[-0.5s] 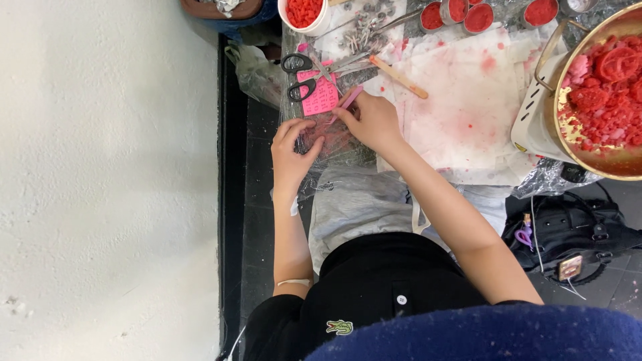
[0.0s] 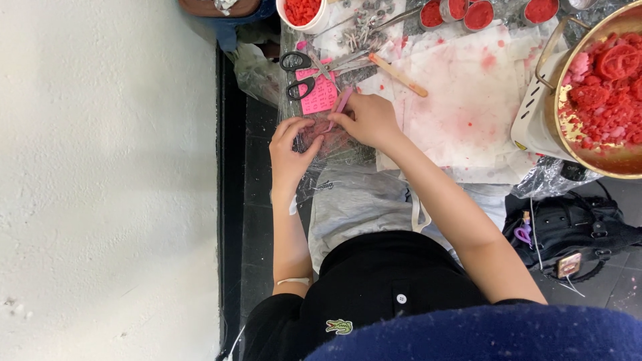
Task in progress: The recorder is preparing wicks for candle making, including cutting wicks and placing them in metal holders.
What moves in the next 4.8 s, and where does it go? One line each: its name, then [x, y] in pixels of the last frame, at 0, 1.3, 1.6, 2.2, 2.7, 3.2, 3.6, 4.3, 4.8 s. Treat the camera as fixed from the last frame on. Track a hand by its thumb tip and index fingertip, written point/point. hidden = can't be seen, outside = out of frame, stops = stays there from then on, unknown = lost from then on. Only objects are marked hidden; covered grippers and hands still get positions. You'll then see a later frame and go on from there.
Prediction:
pink tweezers: [339, 107] [346, 123] [345, 118] [344, 129] [347, 122] [344, 119] [344, 116] [347, 113] [346, 112]
left hand: [321, 138]/[310, 123] [322, 138]/[311, 123] [322, 137]/[311, 123] [321, 134]/[311, 122] [322, 134]/[311, 122] [321, 134]/[312, 122] [321, 133]/[313, 122] [321, 129]/[317, 122] [308, 129]/[305, 124]
right hand: [331, 115]/[341, 112] [334, 128]/[338, 120] [338, 122]/[341, 114] [334, 132]/[338, 125] [336, 129]/[340, 121] [337, 125]/[339, 119] [339, 121]/[344, 119] [338, 119]/[346, 115] [338, 119]/[345, 113]

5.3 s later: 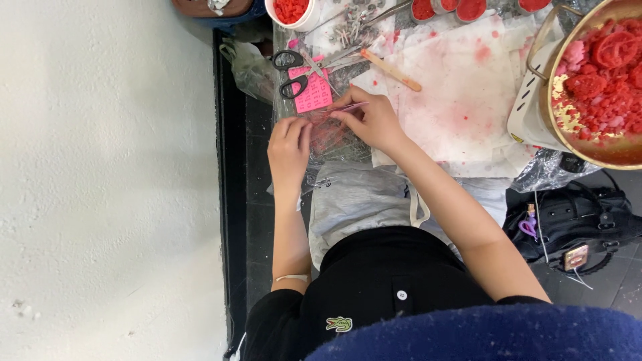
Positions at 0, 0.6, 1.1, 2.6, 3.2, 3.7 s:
pink tweezers: [343, 108] [349, 103] [358, 92] [354, 116] stops
left hand: [309, 125]/[305, 123] [315, 128]/[312, 125] [578, 96]/[581, 80] [318, 144]/[303, 119] [324, 134]/[312, 120] [328, 127]/[327, 123]
right hand: [335, 115]/[341, 108] [339, 109]/[345, 105] [344, 96]/[349, 91] [343, 120]/[346, 115] stops

